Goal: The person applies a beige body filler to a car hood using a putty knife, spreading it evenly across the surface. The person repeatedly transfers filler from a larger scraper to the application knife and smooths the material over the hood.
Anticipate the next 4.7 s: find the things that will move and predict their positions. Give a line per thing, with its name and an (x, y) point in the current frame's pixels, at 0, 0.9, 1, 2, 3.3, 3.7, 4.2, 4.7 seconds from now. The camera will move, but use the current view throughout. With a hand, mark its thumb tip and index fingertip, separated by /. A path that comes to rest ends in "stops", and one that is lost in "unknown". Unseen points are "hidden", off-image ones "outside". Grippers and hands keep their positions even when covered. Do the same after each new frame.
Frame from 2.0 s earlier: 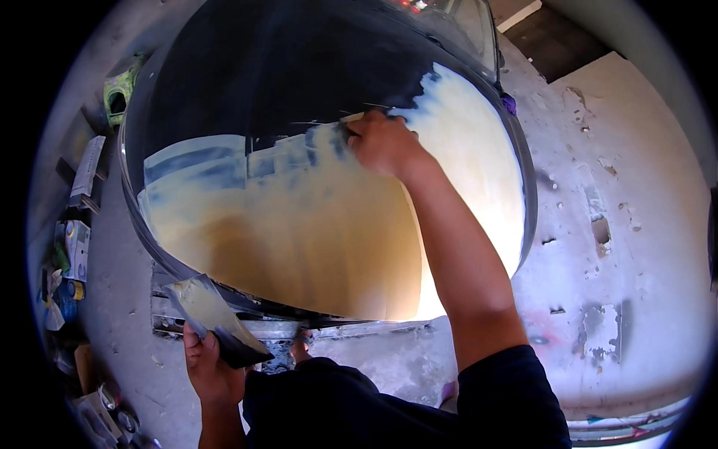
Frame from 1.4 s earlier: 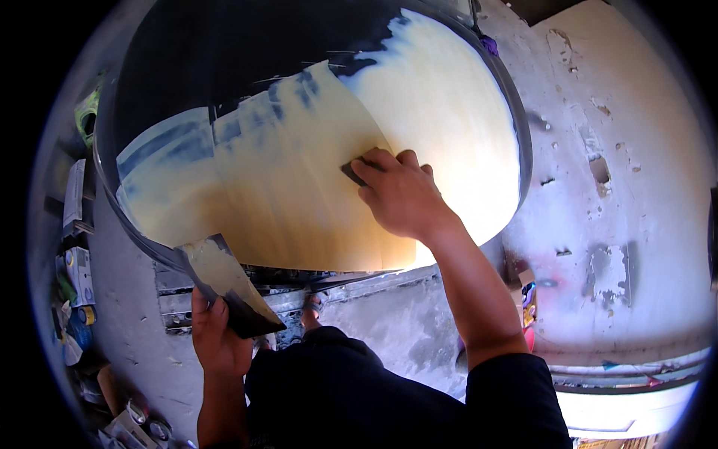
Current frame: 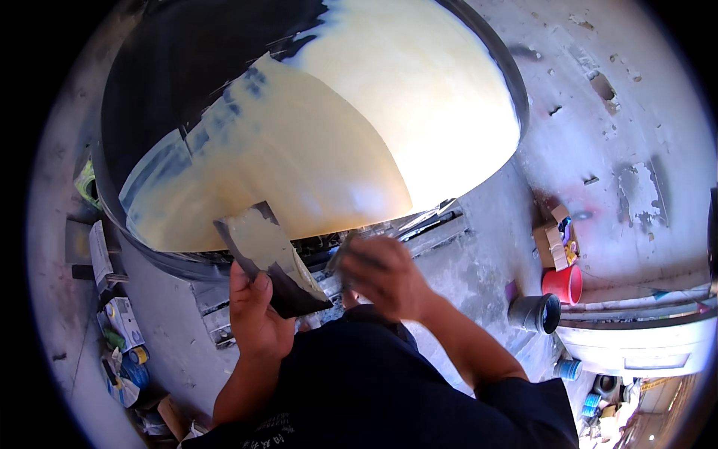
wide metal scraper loaded with beige filler: (270, 258) (257, 246) (257, 246) (255, 264) hidden (279, 247) stops
thin gray metal putty spreader: (346, 258) (411, 199) (413, 185) (303, 79) (425, 230) (404, 220) (408, 219) (403, 214)
left hand: (263, 281)/(254, 241) (247, 264)/(241, 233) (247, 265)/(241, 233) (252, 282)/(237, 257) unknown
right hand: (360, 285)/(349, 260) (403, 226)/(404, 193) (405, 210)/(406, 178) (314, 84)/(307, 76) (418, 248)/(425, 222) (392, 242)/(405, 216) (395, 236)/(409, 212) (395, 231)/(409, 210)

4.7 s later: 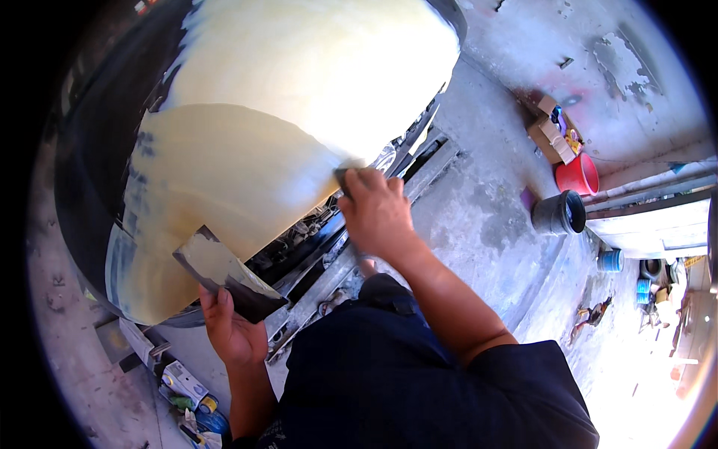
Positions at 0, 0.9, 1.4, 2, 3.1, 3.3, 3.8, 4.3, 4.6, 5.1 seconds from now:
wide metal scraper loaded with beige filler: (228, 274) (226, 288) (269, 285) (255, 299) (212, 333) (202, 350) (211, 372) (184, 333) (153, 327) (184, 301)
thin gray metal putty spreader: (348, 180) (357, 179) (338, 249) (264, 255) (211, 293) (195, 312) (198, 339) (236, 252) (247, 302) (224, 285)
left hand: (222, 296)/(208, 263) (222, 310)/(206, 276) (259, 299)/(259, 267) (245, 311)/(246, 277) (204, 345)/(200, 313) (195, 362)/(187, 331) (209, 385)/(198, 354) (190, 354)/(172, 325) (170, 351)/(143, 323) (200, 331)/(182, 293)
right hand: (346, 202)/(354, 172) (351, 205)/(361, 178) (342, 244)/(320, 217) (368, 163)/(348, 186) (260, 243)/(273, 262) (241, 262)/(260, 272) (229, 295)/(250, 303) (244, 254)/(228, 234) (259, 301)/(236, 276) (236, 281)/(218, 255)

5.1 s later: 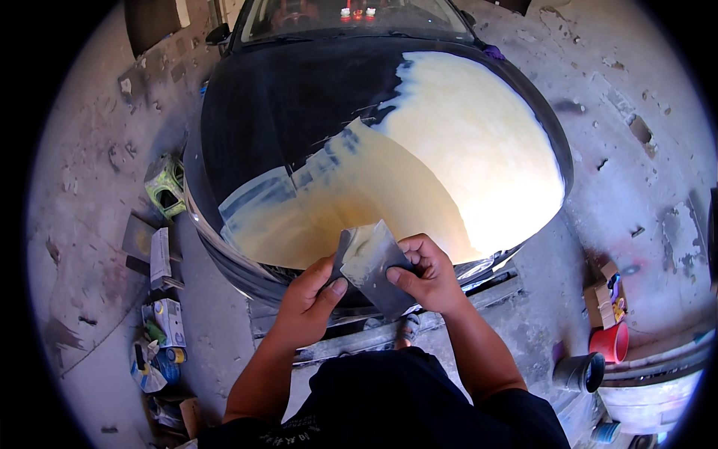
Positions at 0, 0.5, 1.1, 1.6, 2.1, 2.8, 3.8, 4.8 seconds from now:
wide metal scraper loaded with beige filler: (349, 258) (351, 274) (349, 258) (330, 219) (307, 227) (309, 237) (309, 234) (310, 240)
thin gray metal putty spreader: (380, 269) (423, 244) (419, 223) (404, 216) (419, 107) (376, 108) (385, 135) (391, 131)
left hand: (343, 285)/(351, 253) (335, 285)/(343, 260) (337, 276)/(341, 250) (327, 245)/(319, 223) (303, 235)/(295, 223) (308, 249)/(294, 236) (308, 244)/(296, 235) (310, 251)/(296, 239)
right hand: (391, 273)/(393, 249) (421, 274)/(404, 254) (413, 259)/(404, 227) (408, 239)/(402, 210) (430, 113)/(421, 108) (386, 108)/(375, 113) (405, 133)/(385, 134) (409, 131)/(393, 130)

